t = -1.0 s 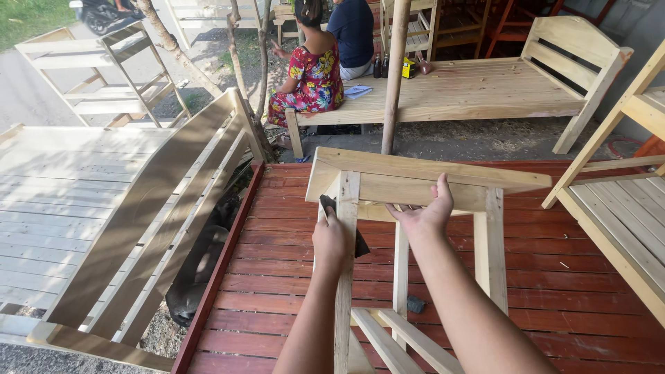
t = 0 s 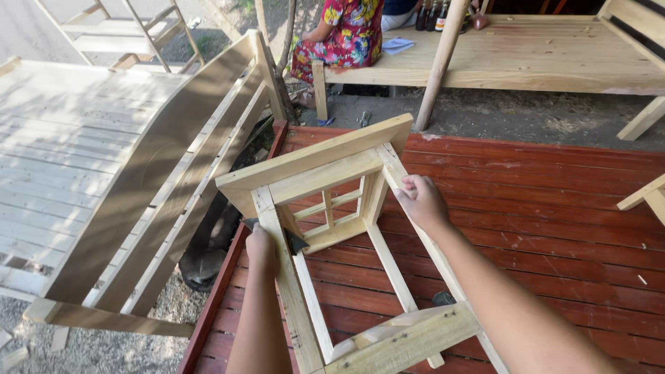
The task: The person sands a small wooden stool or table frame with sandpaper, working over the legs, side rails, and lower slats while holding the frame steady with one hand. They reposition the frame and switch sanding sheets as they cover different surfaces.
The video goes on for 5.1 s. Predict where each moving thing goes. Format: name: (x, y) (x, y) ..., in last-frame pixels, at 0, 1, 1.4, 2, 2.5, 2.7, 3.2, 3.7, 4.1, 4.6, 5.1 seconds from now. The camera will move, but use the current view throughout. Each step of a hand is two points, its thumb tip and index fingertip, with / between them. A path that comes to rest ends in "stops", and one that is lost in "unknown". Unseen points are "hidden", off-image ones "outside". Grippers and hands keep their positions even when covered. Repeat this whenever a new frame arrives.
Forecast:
unfinished wooden stool frame: (348, 244) (356, 265) (368, 272) (366, 276) (365, 273) stops
sandpaper sheet: (274, 234) (257, 236) (280, 216) (233, 156) (374, 193) (260, 173) (258, 174) (280, 186) (248, 180) (248, 187) (275, 175)
left hand: (254, 215)/(271, 221) (283, 245)/(260, 227) (294, 235)/(284, 211) (267, 185)/(258, 169) (394, 208)/(402, 191) (307, 179)/(310, 170) (291, 182)/(289, 172) (319, 188)/(318, 177) (290, 181)/(288, 171) (297, 188)/(294, 175) (271, 171)/(270, 168)
right hand: (389, 186)/(401, 167) (422, 262)/(420, 208) (437, 298)/(452, 236) (441, 219)/(469, 188) (412, 222)/(429, 208) (397, 227)/(423, 213) (373, 220)/(390, 205) stops

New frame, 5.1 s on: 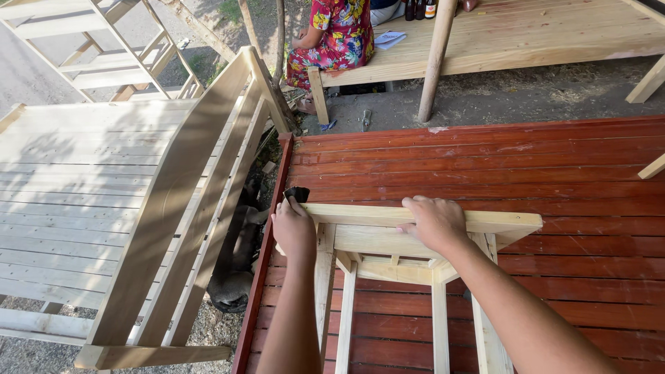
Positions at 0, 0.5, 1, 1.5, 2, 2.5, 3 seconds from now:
sandpaper sheet: (295, 197) (290, 192) (274, 204) (271, 208) (283, 199) (325, 204) (358, 208)
left hand: (292, 195)/(289, 191) (300, 193)/(296, 192) (322, 196)/(318, 192) (316, 214)/(317, 198) (306, 216)/(312, 200) (391, 217)/(397, 202) (381, 215)/(385, 208)
right hand: (397, 230)/(409, 209) (400, 229)/(412, 209) (398, 232)/(415, 214) (435, 233)/(461, 216) (470, 230)/(497, 213) (469, 231)/(494, 215) (460, 228)/(484, 211)

